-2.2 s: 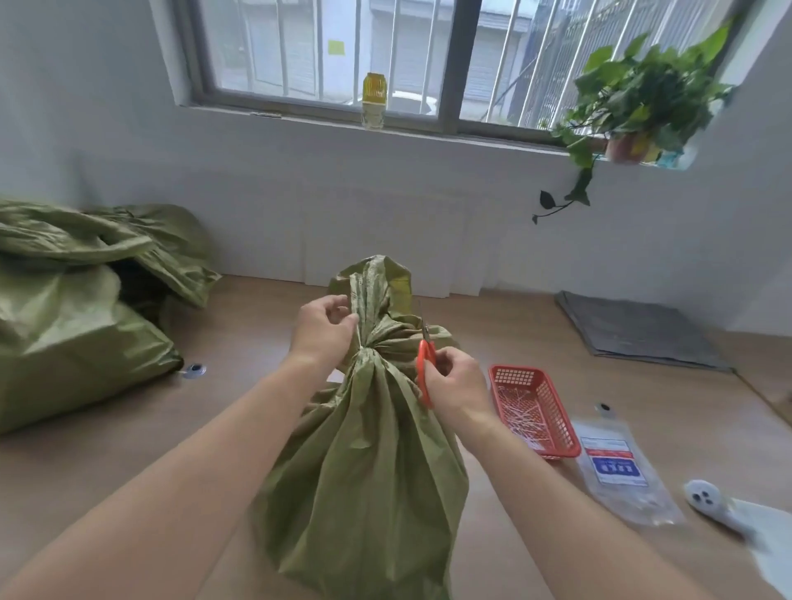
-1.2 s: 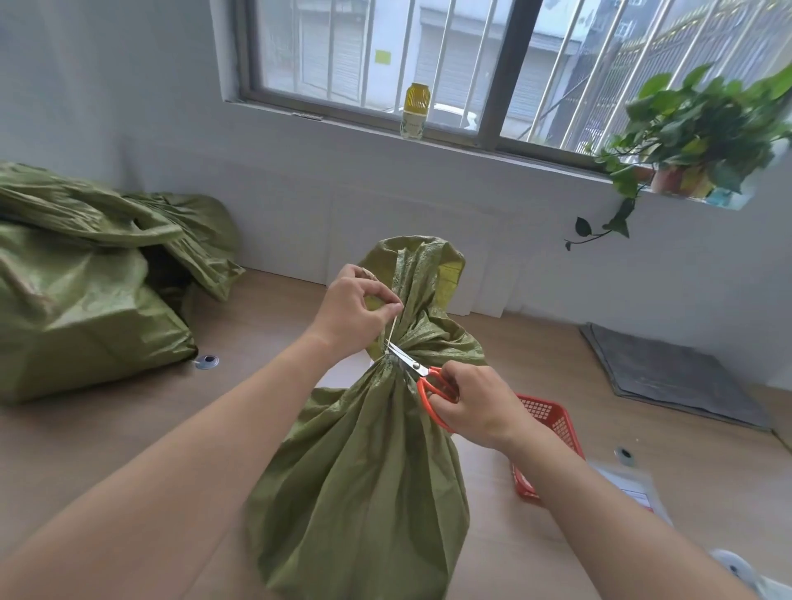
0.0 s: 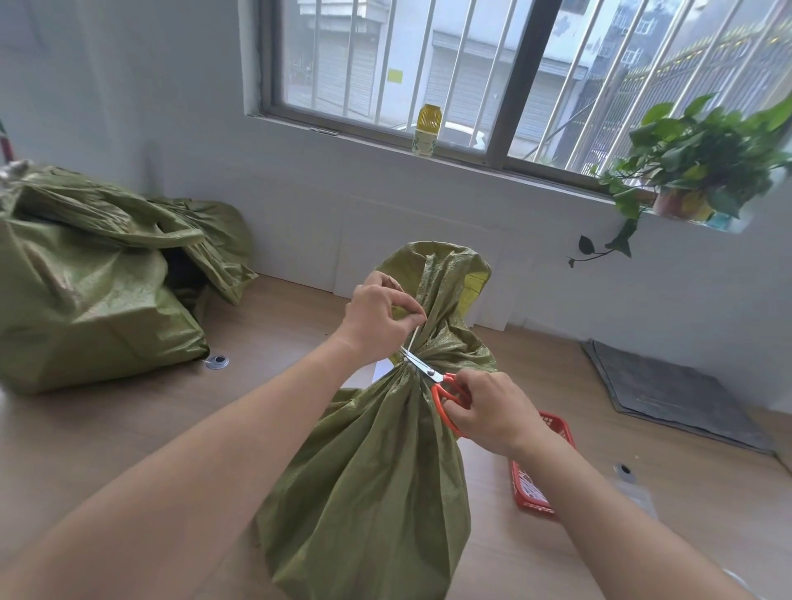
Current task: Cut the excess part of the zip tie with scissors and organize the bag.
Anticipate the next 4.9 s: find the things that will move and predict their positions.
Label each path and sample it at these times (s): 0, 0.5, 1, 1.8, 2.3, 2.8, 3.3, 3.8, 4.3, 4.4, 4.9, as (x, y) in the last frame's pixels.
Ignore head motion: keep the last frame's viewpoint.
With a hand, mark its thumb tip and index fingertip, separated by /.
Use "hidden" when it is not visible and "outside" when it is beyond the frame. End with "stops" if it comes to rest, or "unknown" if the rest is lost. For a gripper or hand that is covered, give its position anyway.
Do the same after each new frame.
green woven bag: (377, 458) (378, 457) (377, 457) (268, 422) stops
orange-handled scissors: (439, 381) (440, 382) (434, 380) (449, 379) (514, 426) (595, 493) (597, 543) (591, 579) (589, 593) (591, 593) outside
white zip tie tail: (413, 336) (416, 337) (414, 337) (421, 325) (500, 382) (593, 421) (591, 457) hidden hidden hidden hidden
left hand: (427, 317)/(426, 319) (430, 317)/(430, 318) (429, 319)/(429, 319) (430, 303)/(427, 305) (516, 358)/(515, 360) (598, 411)/(590, 413) (593, 450)/(595, 449) (579, 471)/(577, 466) (572, 489)/(582, 490) (572, 493)/(582, 493) (590, 440)/(574, 446)
right hand: (449, 397)/(462, 406) (446, 398)/(462, 408) (444, 399)/(457, 413) (452, 395)/(460, 414) (513, 442)/(513, 455) (597, 505)/(594, 514) (605, 572)/(602, 558) outside/(595, 592) outside outside (631, 502)/(623, 540)

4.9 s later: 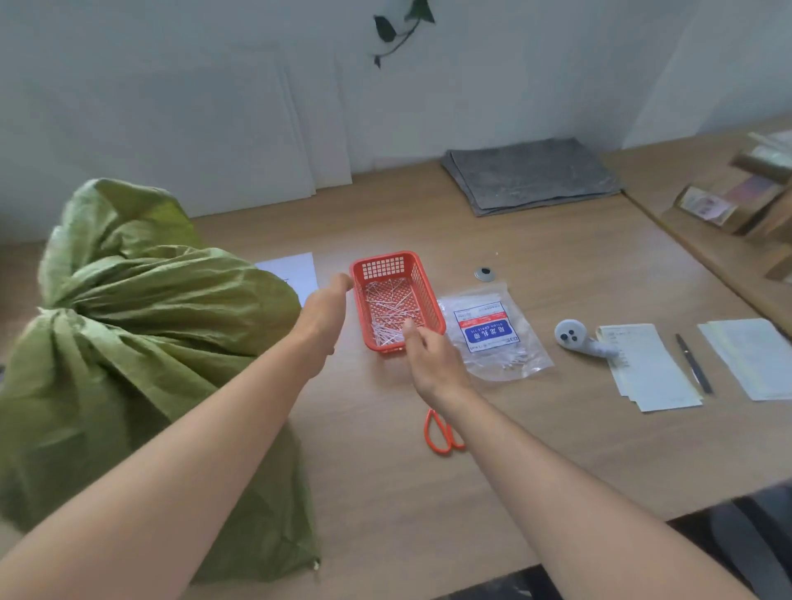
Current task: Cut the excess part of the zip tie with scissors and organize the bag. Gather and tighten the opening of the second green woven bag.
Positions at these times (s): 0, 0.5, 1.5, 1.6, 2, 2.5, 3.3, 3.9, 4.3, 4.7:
green woven bag: (130, 390) (130, 390) (127, 423) (121, 409) (121, 314) (189, 115) (300, 162) stops
left hand: (346, 277)/(353, 286) (37, 232)/(102, 243) (23, 376)/(40, 366) (1, 349)/(25, 333) outside/(6, 155) outside (281, 92)/(290, 104) (105, 7)/(139, 45) outside outside
right hand: (409, 320)/(408, 360) (204, 261)/(219, 324) outside/(92, 373) outside/(71, 354) outside/(51, 217) outside (312, 84)/(300, 92) outside/(185, 10) outside outside

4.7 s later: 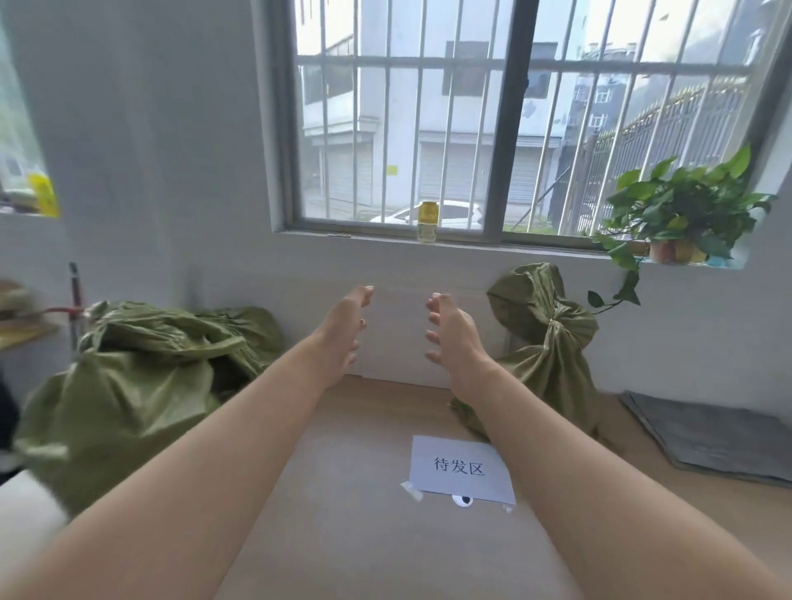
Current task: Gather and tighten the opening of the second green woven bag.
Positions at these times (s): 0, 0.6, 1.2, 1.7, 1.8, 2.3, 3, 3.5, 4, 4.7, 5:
green woven bag: (124, 402) (124, 402) (124, 402) (96, 405) (101, 408) (105, 397) (153, 423) (239, 439) (335, 452) (377, 501) (366, 464)
left hand: (371, 290)/(373, 298) (138, 323)/(159, 332) outside/(12, 334) (12, 327)/(38, 343) (17, 329)/(42, 343) (30, 315)/(50, 329) (100, 335)/(108, 332) (182, 325)/(193, 316) (298, 322)/(307, 314) (378, 399)/(353, 364) (276, 353)/(290, 325)
right hand: (437, 300)/(426, 306) (234, 321)/(223, 335) (81, 318)/(80, 330) (37, 327)/(59, 350) (29, 337)/(73, 348) (87, 316)/(58, 296) (162, 325)/(162, 297) (258, 326)/(240, 291) (386, 351)/(377, 311) (423, 370)/(459, 381) (461, 322)/(495, 328)

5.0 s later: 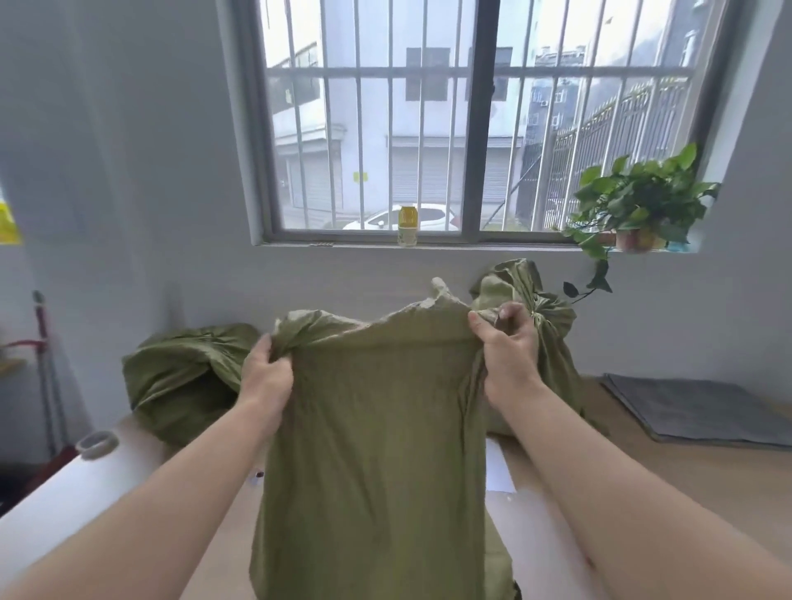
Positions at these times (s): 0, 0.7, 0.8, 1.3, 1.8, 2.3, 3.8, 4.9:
green woven bag: (377, 464) (379, 435) (378, 421) (362, 436) (365, 409) (371, 411) (377, 465) (386, 456)
left hand: (285, 363)/(296, 335) (265, 307)/(267, 299) (251, 310)/(245, 295) (246, 328)/(269, 327) (239, 341)/(238, 322) (255, 344)/(266, 337) (351, 366)/(341, 372) (384, 381)/(385, 379)
right hand: (463, 318)/(496, 322) (512, 289)/(505, 291) (531, 288)/(524, 281) (479, 302)/(483, 307) (534, 296)/(519, 305) (507, 310)/(500, 310) (418, 368)/(413, 352) (392, 363)/(388, 345)

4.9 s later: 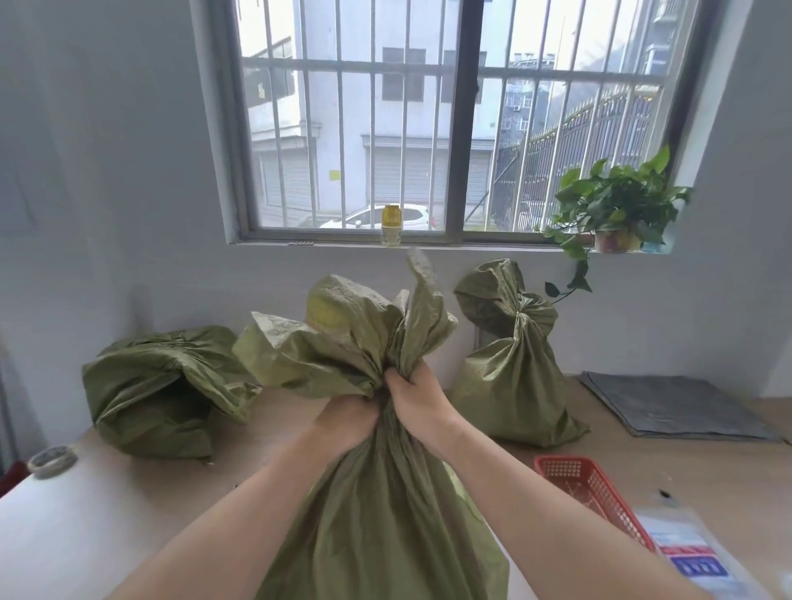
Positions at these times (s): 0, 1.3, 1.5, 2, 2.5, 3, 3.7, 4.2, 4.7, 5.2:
green woven bag: (384, 470) (395, 498) (398, 505) (403, 498) (418, 502) (461, 529) (479, 511) (601, 546) (641, 551) (645, 546)
left hand: (379, 389)/(379, 387) (391, 418)/(391, 411) (406, 440)/(399, 427) (404, 440)/(396, 445) (418, 443)/(413, 450) (451, 457)/(454, 468) (592, 480)/(588, 481) (711, 526)/(696, 527) (719, 531)/(718, 539) (717, 530)/(714, 538)
right hand: (388, 369)/(383, 350) (359, 365)/(367, 389) (359, 368)/(370, 385) (356, 381)/(375, 369) (400, 346)/(414, 357) (457, 379)/(470, 395) (659, 418)/(637, 436) (784, 476)/(751, 487) outside/(775, 577) outside

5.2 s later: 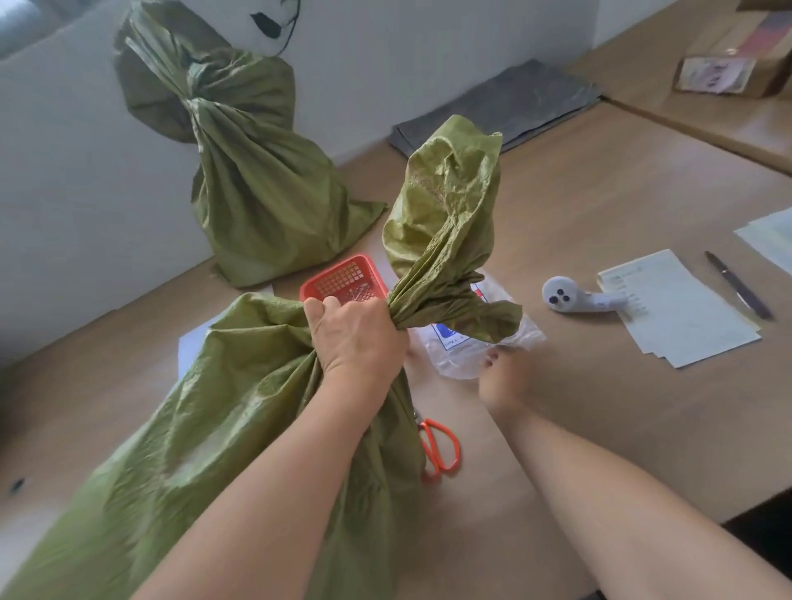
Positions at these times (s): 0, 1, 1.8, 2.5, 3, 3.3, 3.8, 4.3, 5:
green woven bag: (247, 414) (200, 433) outside outside outside outside outside outside outside
left hand: (380, 320)/(377, 333) (331, 332)/(325, 348) outside outside outside outside outside outside outside
right hand: (490, 367)/(482, 367) (470, 341)/(469, 319) (6, 383)/(18, 397) outside outside outside outside outside outside

